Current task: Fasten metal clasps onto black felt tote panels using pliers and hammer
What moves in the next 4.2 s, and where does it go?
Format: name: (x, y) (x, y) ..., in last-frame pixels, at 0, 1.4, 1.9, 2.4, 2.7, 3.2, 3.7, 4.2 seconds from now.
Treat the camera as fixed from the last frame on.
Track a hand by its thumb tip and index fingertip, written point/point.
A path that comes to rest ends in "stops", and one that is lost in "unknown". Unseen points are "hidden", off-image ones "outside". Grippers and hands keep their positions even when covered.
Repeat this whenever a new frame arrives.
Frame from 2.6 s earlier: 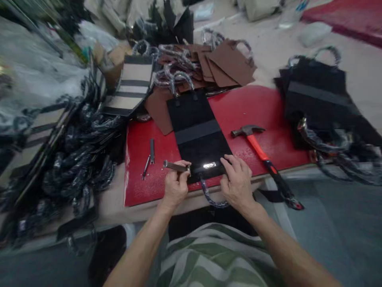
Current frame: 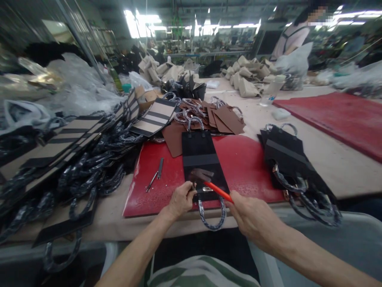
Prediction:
claw hammer with orange and black handle: (227, 197) (245, 191) stops
silver two-prong punch: (194, 186) (181, 178) (206, 180) (203, 184) (207, 177) (206, 179) (207, 180) (203, 178)
left hand: (193, 190)/(196, 188) (189, 183)/(190, 181) (213, 186)/(215, 184) (211, 190)/(211, 189) (217, 184)/(216, 183) (216, 186)/(215, 184) (217, 187)/(217, 185) (212, 184)/(212, 184)
right hand: (232, 197)/(239, 205) (215, 194)/(224, 180) (222, 212)/(229, 198) (225, 204)/(222, 211) (229, 198)/(224, 198) (227, 201)/(225, 204) (227, 201)/(224, 201) (223, 197)/(223, 200)

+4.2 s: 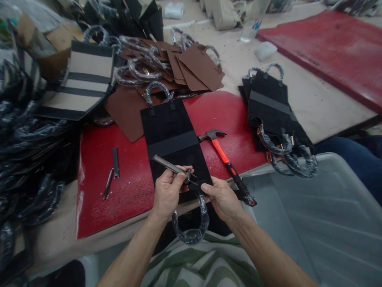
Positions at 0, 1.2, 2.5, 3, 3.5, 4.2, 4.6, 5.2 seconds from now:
silver two-prong punch: (172, 167) (177, 164) (187, 167) hidden hidden (183, 172) (180, 171) (184, 175)
left hand: (185, 172)/(186, 169) (188, 172)/(190, 169) (193, 178)/(195, 174) unknown
right hand: (200, 186)/(201, 187) (199, 189)/(201, 193) (201, 190)/(202, 198) unknown

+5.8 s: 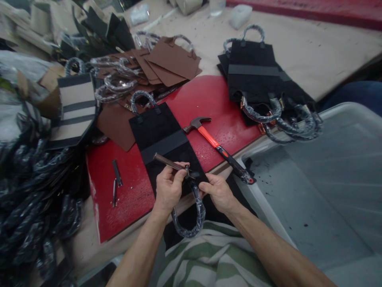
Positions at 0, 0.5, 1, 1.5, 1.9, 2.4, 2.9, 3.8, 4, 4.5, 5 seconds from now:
claw hammer with orange and black handle: (217, 147) (217, 147) (217, 147) (217, 147) (212, 157) (258, 128) (328, 154) (298, 184) (243, 187) (231, 148) (226, 149)
silver two-prong punch: (171, 163) (174, 165) (176, 159) (185, 162) (189, 160) (190, 158) (194, 159) (190, 161) (190, 161) (189, 161) (174, 157)
left hand: (184, 169)/(186, 165) (185, 170)/(187, 165) (184, 165)/(187, 160) (190, 169)/(191, 162) (191, 170)/(194, 165) (192, 169)/(194, 166) (191, 171)/(196, 166) (192, 172)/(194, 169) (192, 171)/(196, 168) (192, 171)/(195, 167) (184, 160)/(185, 159)
right hand: (198, 184)/(198, 187) (196, 181)/(197, 185) (195, 176)/(195, 182) (227, 156)/(229, 150) (211, 163)/(214, 163) (228, 161)/(236, 171) unknown

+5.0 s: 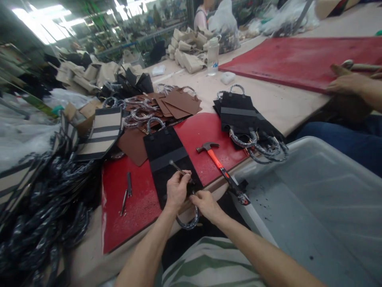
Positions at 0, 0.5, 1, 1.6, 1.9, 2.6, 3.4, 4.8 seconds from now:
silver two-prong punch: (180, 170) (143, 187) (142, 194) stops
dark flat metal punch: (130, 183) (130, 183) (130, 183) (130, 183) (130, 183) (130, 183) (130, 183) (164, 182)
left hand: (188, 172)/(189, 172) (142, 193)/(139, 201) (171, 196)/(174, 195) (162, 206)/(171, 204) (163, 206)/(172, 198) (166, 206)/(173, 197) (114, 200)/(115, 202) (172, 185)/(170, 182)
right hand: (192, 196)/(193, 205) (195, 186)/(191, 181) (190, 183)/(185, 181) (198, 186)/(191, 191) (191, 194)/(187, 191) (187, 197)/(184, 184) (188, 190)/(182, 179) (188, 194)/(181, 180)

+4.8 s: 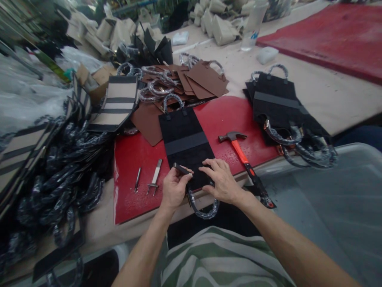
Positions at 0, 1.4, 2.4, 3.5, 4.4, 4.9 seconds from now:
dark flat metal punch: (182, 169) (190, 174) (192, 175) (182, 173) (193, 177) (192, 175)
left hand: (191, 173)/(188, 169) (193, 178)/(195, 175) (194, 179)/(196, 176) (189, 177)/(189, 173) (197, 177)/(199, 173) (197, 177)/(199, 174)
right hand: (205, 185)/(199, 170) (241, 166)/(242, 163) unknown

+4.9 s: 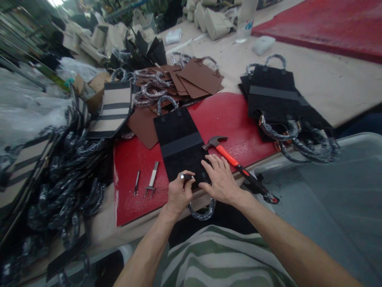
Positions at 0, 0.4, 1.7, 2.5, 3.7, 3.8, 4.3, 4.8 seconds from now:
claw hammer with orange and black handle: (237, 165) (237, 165) (286, 175) (235, 155) stops
dark flat metal punch: (186, 177) (188, 176) (193, 175) (190, 175) (132, 170) stops
thin round metal punch: (137, 182) (137, 182) (137, 182) (137, 182) hidden hidden hidden (128, 177)
left hand: (191, 178)/(193, 175) (192, 178)/(195, 175) (194, 179)/(196, 176) (192, 178)/(195, 175) (132, 177)/(134, 175) (134, 177)/(135, 175) (138, 181)/(136, 182) (137, 176)/(134, 176)
right hand: (201, 182)/(202, 162) (204, 177)/(203, 162) (252, 179)/(246, 185) (199, 182)/(197, 162) (212, 187)/(211, 176) (212, 186)/(211, 176) (212, 188)/(210, 177) (211, 190)/(210, 178)

